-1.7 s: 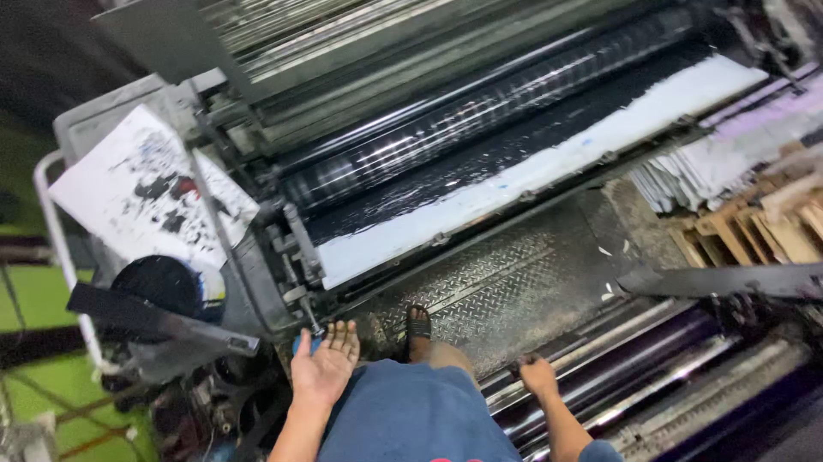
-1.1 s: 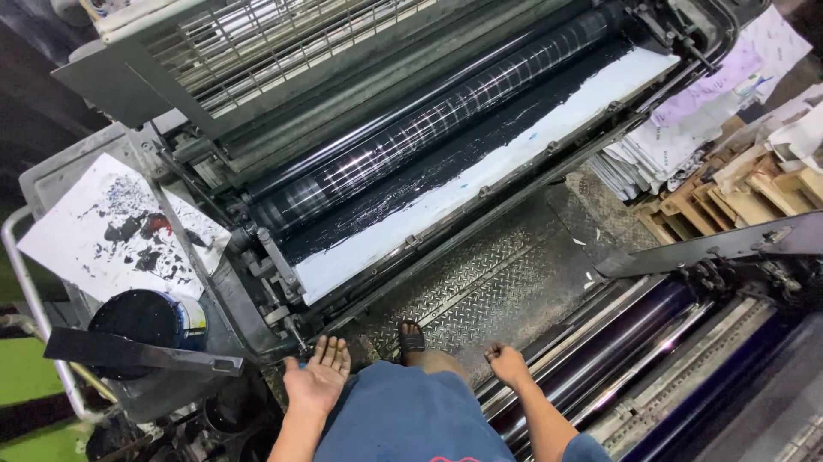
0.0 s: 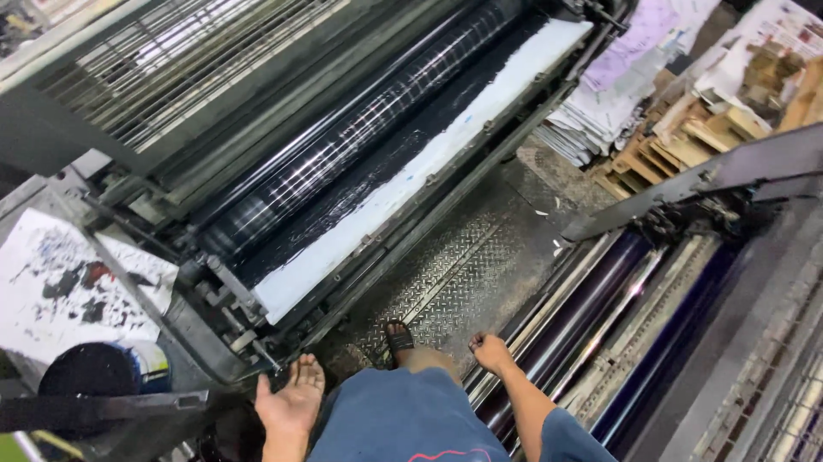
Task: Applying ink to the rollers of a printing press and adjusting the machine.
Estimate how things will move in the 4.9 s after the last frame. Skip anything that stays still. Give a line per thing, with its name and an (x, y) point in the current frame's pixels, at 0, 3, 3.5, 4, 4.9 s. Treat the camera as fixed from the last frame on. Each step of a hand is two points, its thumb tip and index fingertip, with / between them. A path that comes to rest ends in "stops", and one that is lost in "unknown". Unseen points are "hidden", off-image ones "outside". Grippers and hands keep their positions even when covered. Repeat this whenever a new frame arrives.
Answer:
right hand: (474, 346)/(474, 347) (573, 276)/(572, 278) (578, 275)/(576, 279) (596, 227)/(591, 231) (507, 43)/(512, 40)

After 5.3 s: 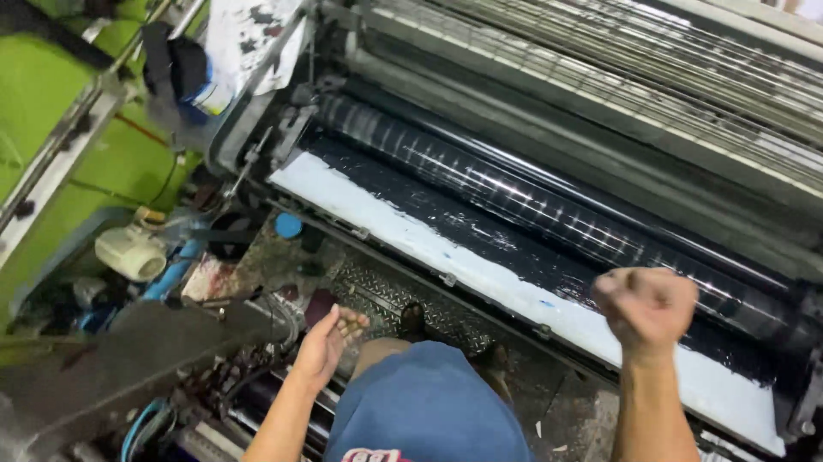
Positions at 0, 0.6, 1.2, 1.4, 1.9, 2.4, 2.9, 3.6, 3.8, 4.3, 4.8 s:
left hand: (332, 309)/(353, 319) (361, 305)/(375, 313) (367, 297)/(379, 303) (367, 299)/(378, 304) (363, 297)/(375, 302) (366, 287)/(377, 293) (365, 228)/(376, 245) (369, 229)/(368, 244) (367, 234)/(371, 247) (373, 247)/(379, 254) (372, 252)/(382, 260)
right hand: (606, 288)/(643, 319) (510, 267)/(555, 276) (482, 278)/(511, 291) (446, 310)/(471, 312) (445, 308)/(466, 310) (460, 282)/(483, 287) (514, 267)/(533, 289) (506, 294)/(516, 317) (504, 297)/(512, 314) (505, 306)/(508, 317) (501, 302)/(502, 312)

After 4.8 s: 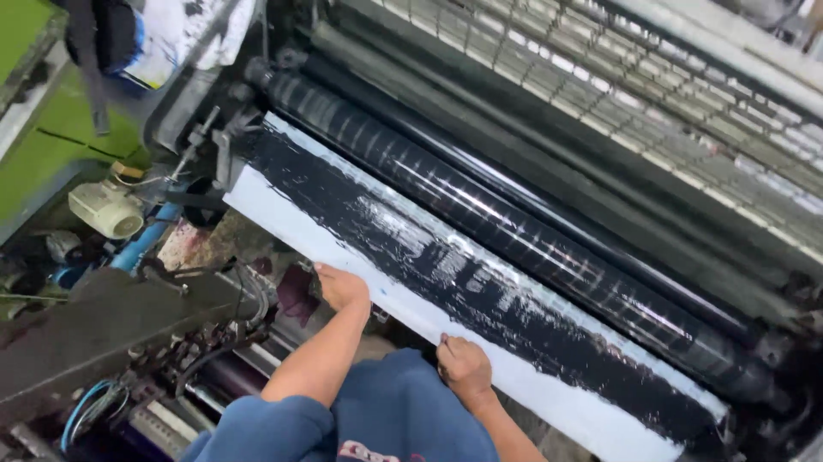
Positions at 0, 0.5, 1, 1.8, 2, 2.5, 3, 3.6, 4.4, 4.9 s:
ink-covered white liner sheet: (457, 290) (424, 287) (419, 276) (430, 273) (430, 277) (425, 270) (436, 273) (429, 277) (386, 251) (373, 243)
left hand: (318, 265)/(334, 270) (314, 267)/(343, 270) (314, 264)/(347, 269) (310, 253)/(334, 253) (314, 254)/(338, 255) (314, 260)/(338, 255) (317, 258)/(340, 259) (320, 261)/(349, 262) stops
right hand: (444, 338)/(444, 348) (442, 342)/(444, 357) (435, 345)/(439, 357) (446, 330)/(452, 338) (502, 302)/(506, 287) (511, 295)/(508, 274) (506, 297)/(505, 275) (478, 283)/(479, 258) (362, 189)/(360, 171) (327, 168)/(325, 147)

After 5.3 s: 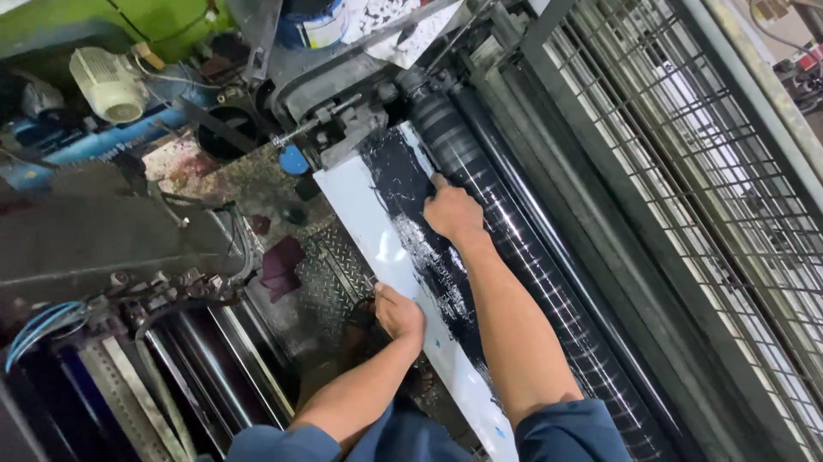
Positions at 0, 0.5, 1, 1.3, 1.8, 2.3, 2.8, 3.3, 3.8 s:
ink-covered white liner sheet: (440, 285) (445, 287) (436, 283) (425, 286) (417, 275) (430, 279) (473, 358) (467, 334) (475, 330)
left hand: (379, 286)/(390, 288) (378, 281)/(388, 280) (379, 285)/(388, 285) (374, 291)/(392, 287) (377, 291)/(389, 290) (378, 288)/(393, 292) (382, 280)/(392, 284) (378, 265)/(382, 265) (376, 274)/(395, 257)
right hand: (434, 200)/(435, 181) (445, 228)/(447, 198) (426, 209)/(428, 180) (409, 177)/(412, 153) (394, 160)/(400, 141) (406, 172)/(410, 140) (619, 434)/(622, 401) outside outside

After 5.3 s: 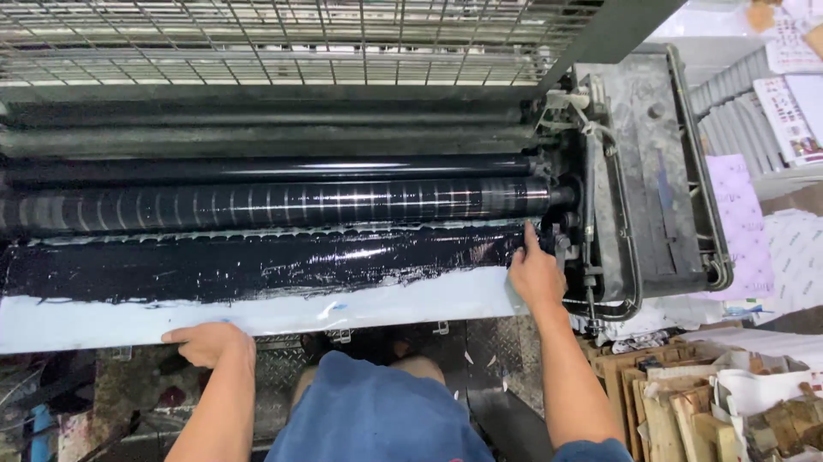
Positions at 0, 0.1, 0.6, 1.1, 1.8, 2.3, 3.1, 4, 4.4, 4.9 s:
ink-covered white liner sheet: (270, 282) (269, 285) (272, 290) (274, 291) (260, 282) (266, 283) (246, 271) stops
long metal ink knife: hidden hidden hidden hidden hidden hidden hidden outside (148, 233) (506, 240)
left hand: (165, 335)/(190, 335) (166, 336)/(190, 338) (165, 347)/(195, 343) (167, 349)/(195, 342) (173, 336)/(194, 336) (169, 334)/(190, 335) (159, 400)/(191, 377) outside (122, 339)/(156, 344) (168, 346)/(186, 362)
right hand: (520, 252)/(524, 225) (521, 253)/(525, 227) (519, 254)/(528, 226) (521, 248)/(521, 241) (475, 240)/(468, 227) (485, 261)/(483, 236) (440, 256)/(447, 222) (48, 324)/(46, 283) (116, 305)/(108, 293) (541, 250)/(557, 223)

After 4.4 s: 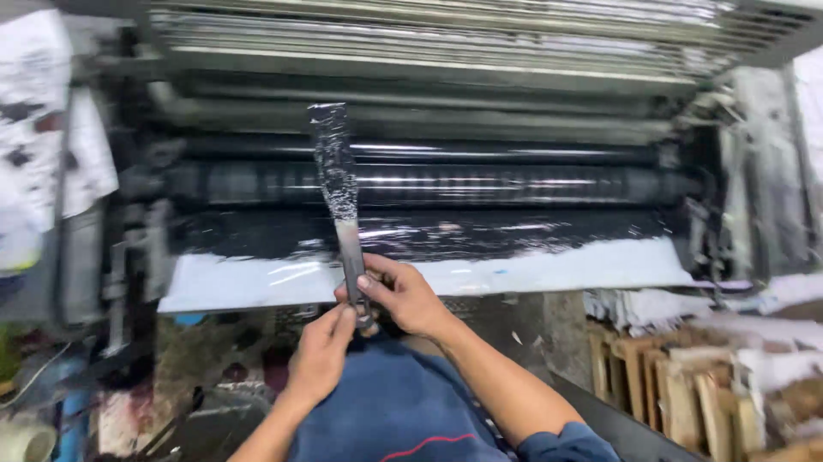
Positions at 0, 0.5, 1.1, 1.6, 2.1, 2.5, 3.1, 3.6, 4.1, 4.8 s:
long metal ink knife: (342, 212) (681, 230) (645, 214) (569, 210) (476, 205) (377, 203) (275, 193) (273, 201) (105, 204) (98, 239)
left hand: (347, 314)/(367, 319) (333, 324)/(340, 340) (307, 382)/(299, 400) (290, 387)/(288, 398) (240, 409)/(243, 418) (213, 410)/(219, 417) (215, 418)/(220, 425) (213, 404)/(223, 409) (201, 374)/(210, 375) (204, 396)/(210, 396)
right hand: (365, 280)/(348, 269) (706, 236)/(711, 213) (677, 216)/(670, 195) (596, 210)/(588, 189) (498, 207)/(490, 182) (396, 201)/(390, 179) (290, 188)/(315, 183) (293, 201)/(290, 176) (182, 213)/(158, 184) (151, 226)/(176, 239)

